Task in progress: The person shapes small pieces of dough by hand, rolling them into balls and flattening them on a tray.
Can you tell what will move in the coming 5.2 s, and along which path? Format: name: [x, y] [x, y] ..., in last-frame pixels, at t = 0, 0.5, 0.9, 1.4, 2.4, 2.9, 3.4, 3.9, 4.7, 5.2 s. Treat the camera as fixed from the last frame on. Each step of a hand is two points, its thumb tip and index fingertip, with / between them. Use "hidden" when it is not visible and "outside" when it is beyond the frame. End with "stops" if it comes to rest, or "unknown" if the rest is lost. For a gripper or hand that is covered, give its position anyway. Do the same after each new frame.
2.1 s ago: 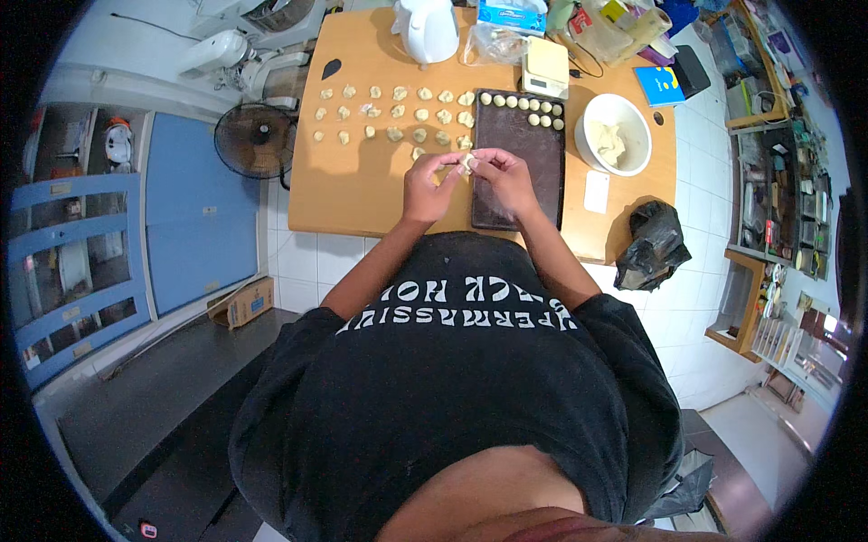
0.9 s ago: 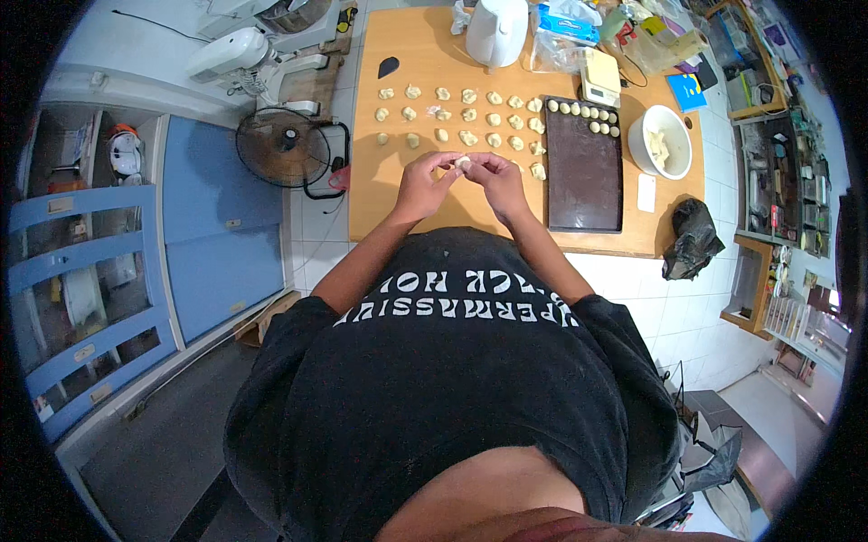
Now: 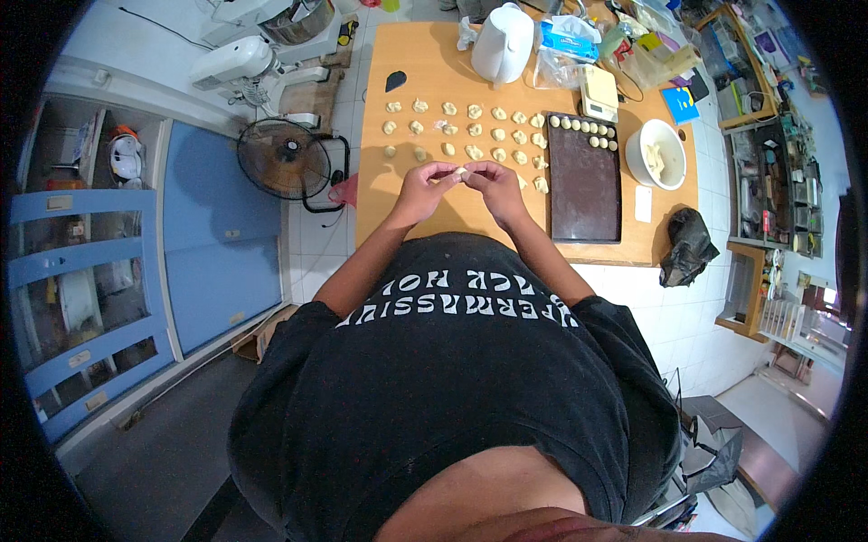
small pale dough piece: [461, 172] [456, 176] [456, 175] [452, 173] [456, 175] [486, 182] [560, 177] [590, 146] [583, 140] [586, 139]
left hand: [455, 178]/[456, 170] [445, 175]/[450, 173] [447, 174]/[454, 175] [443, 171]/[449, 171] [447, 173]/[452, 175] [473, 180]/[478, 182] [520, 180]/[519, 184] [531, 191]/[529, 195] [523, 204]/[517, 207] [524, 202]/[519, 204]
right hand: [467, 176]/[465, 171] [459, 179]/[457, 172] [459, 180]/[457, 171] [455, 177]/[455, 169] [455, 185]/[456, 171] [482, 192]/[484, 179] [554, 183]/[557, 172] [586, 149]/[590, 144] [580, 143]/[582, 140] [583, 148]/[588, 136]

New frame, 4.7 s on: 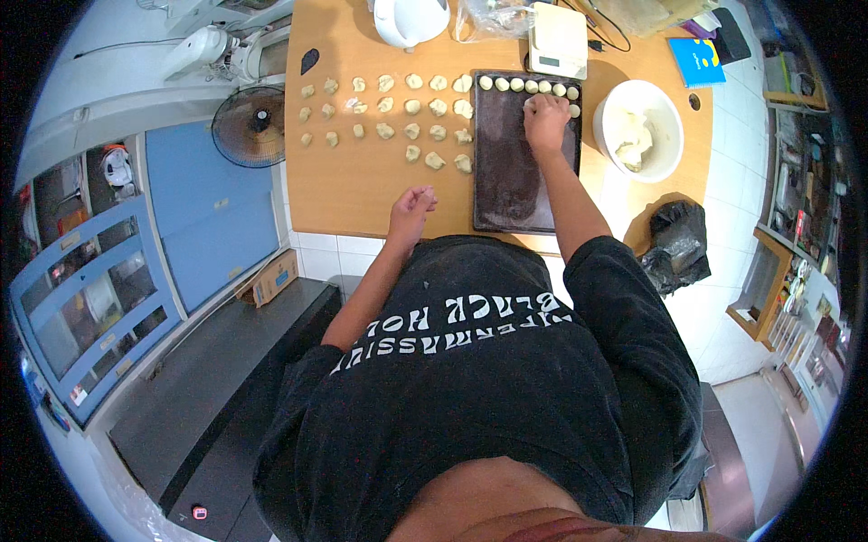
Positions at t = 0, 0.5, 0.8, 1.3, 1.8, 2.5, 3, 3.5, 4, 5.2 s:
small pale dough piece: [412, 153] [412, 153] [412, 153] [412, 150] [423, 168] [441, 198] [401, 208] [344, 212] [314, 205] [308, 206]
left hand: [430, 192]/[432, 191] [432, 190]/[434, 187] [438, 186]/[440, 185] [442, 173]/[435, 154] [419, 158]/[424, 153] [441, 195]/[430, 168] [402, 208]/[404, 187] [347, 212]/[351, 194] [316, 201]/[323, 191] [311, 194]/[320, 184]
right hand: [530, 106]/[533, 102] [532, 114]/[538, 98] [522, 148]/[524, 133] [498, 189]/[497, 178] [510, 190]/[512, 179] [455, 203]/[457, 191] [407, 211]/[409, 202] [352, 209]/[355, 201] [325, 201]/[328, 195] [323, 203]/[325, 198]

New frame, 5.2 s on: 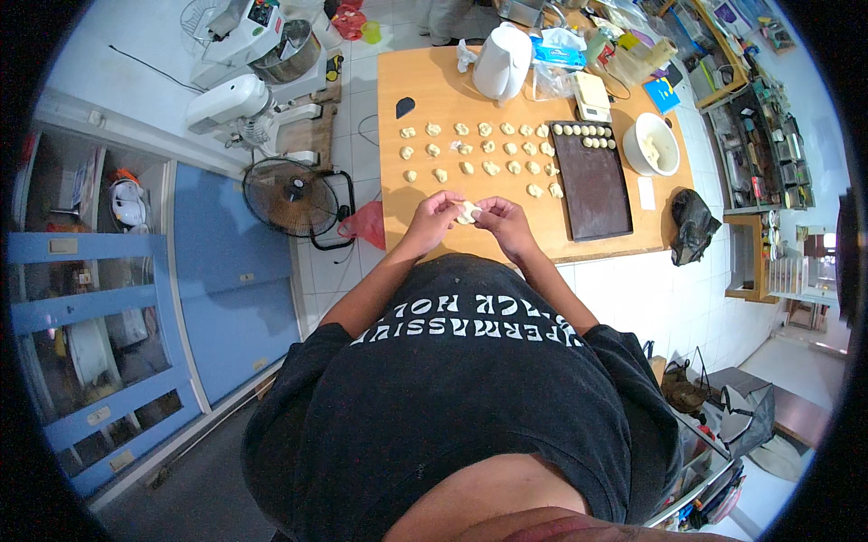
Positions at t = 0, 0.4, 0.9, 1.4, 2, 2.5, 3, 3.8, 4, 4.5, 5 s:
left hand: [460, 206]/[463, 200] [464, 211]/[467, 215] [460, 205]/[469, 210] [468, 214]/[468, 206] [467, 216]/[469, 214] [465, 215]/[469, 220] [476, 223]/[478, 224] [474, 226]/[467, 205] [473, 223]/[471, 215] [464, 205]/[468, 203] [455, 195]/[460, 202]

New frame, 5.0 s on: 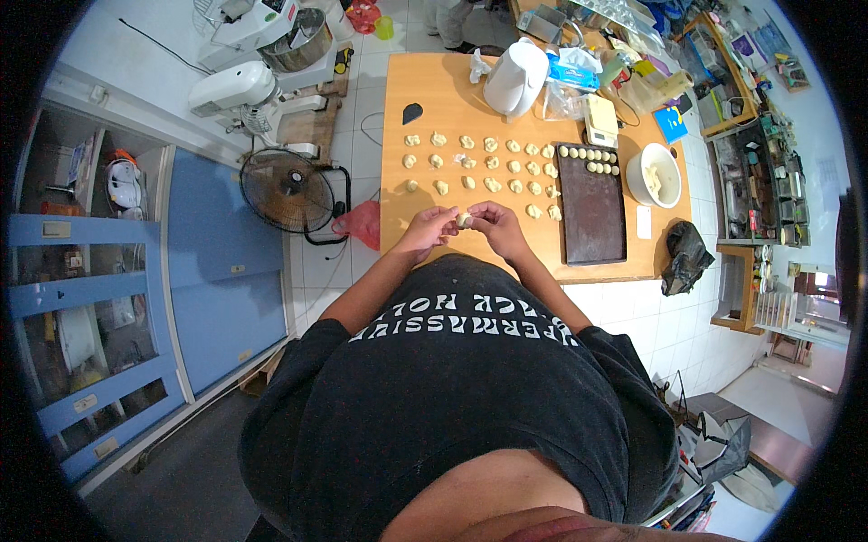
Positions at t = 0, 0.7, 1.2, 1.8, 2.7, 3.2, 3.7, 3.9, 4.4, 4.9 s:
left hand: [454, 211]/[459, 218] [457, 222]/[450, 205] [456, 220]/[450, 203] [453, 217]/[445, 195] [457, 218]/[448, 190] [458, 213]/[460, 207] [462, 219]/[464, 221] [465, 223]/[465, 222] [466, 230]/[464, 226] [465, 230]/[463, 225]

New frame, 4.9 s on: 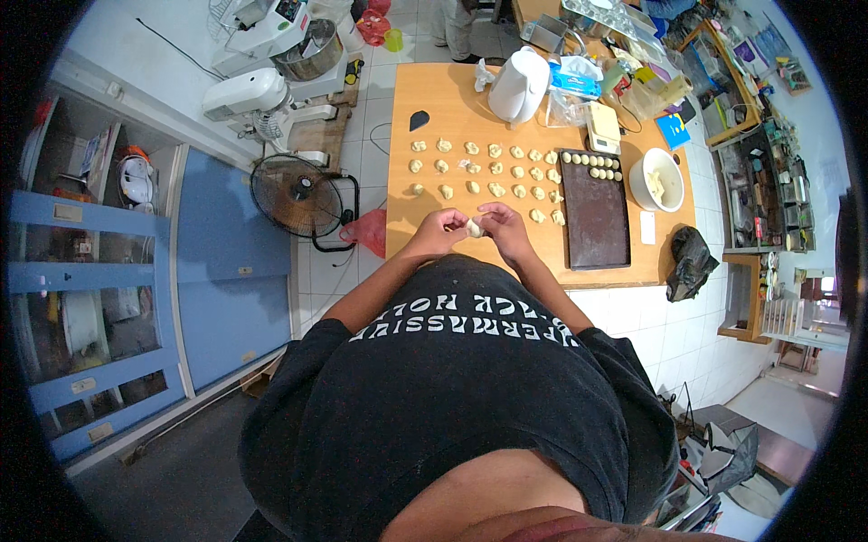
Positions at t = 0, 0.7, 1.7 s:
left hand: [469, 231]/[467, 226] [467, 224]/[471, 218] [462, 215]/[467, 217]
right hand: [479, 219]/[479, 210] [480, 216]/[485, 210] [472, 221]/[477, 228]

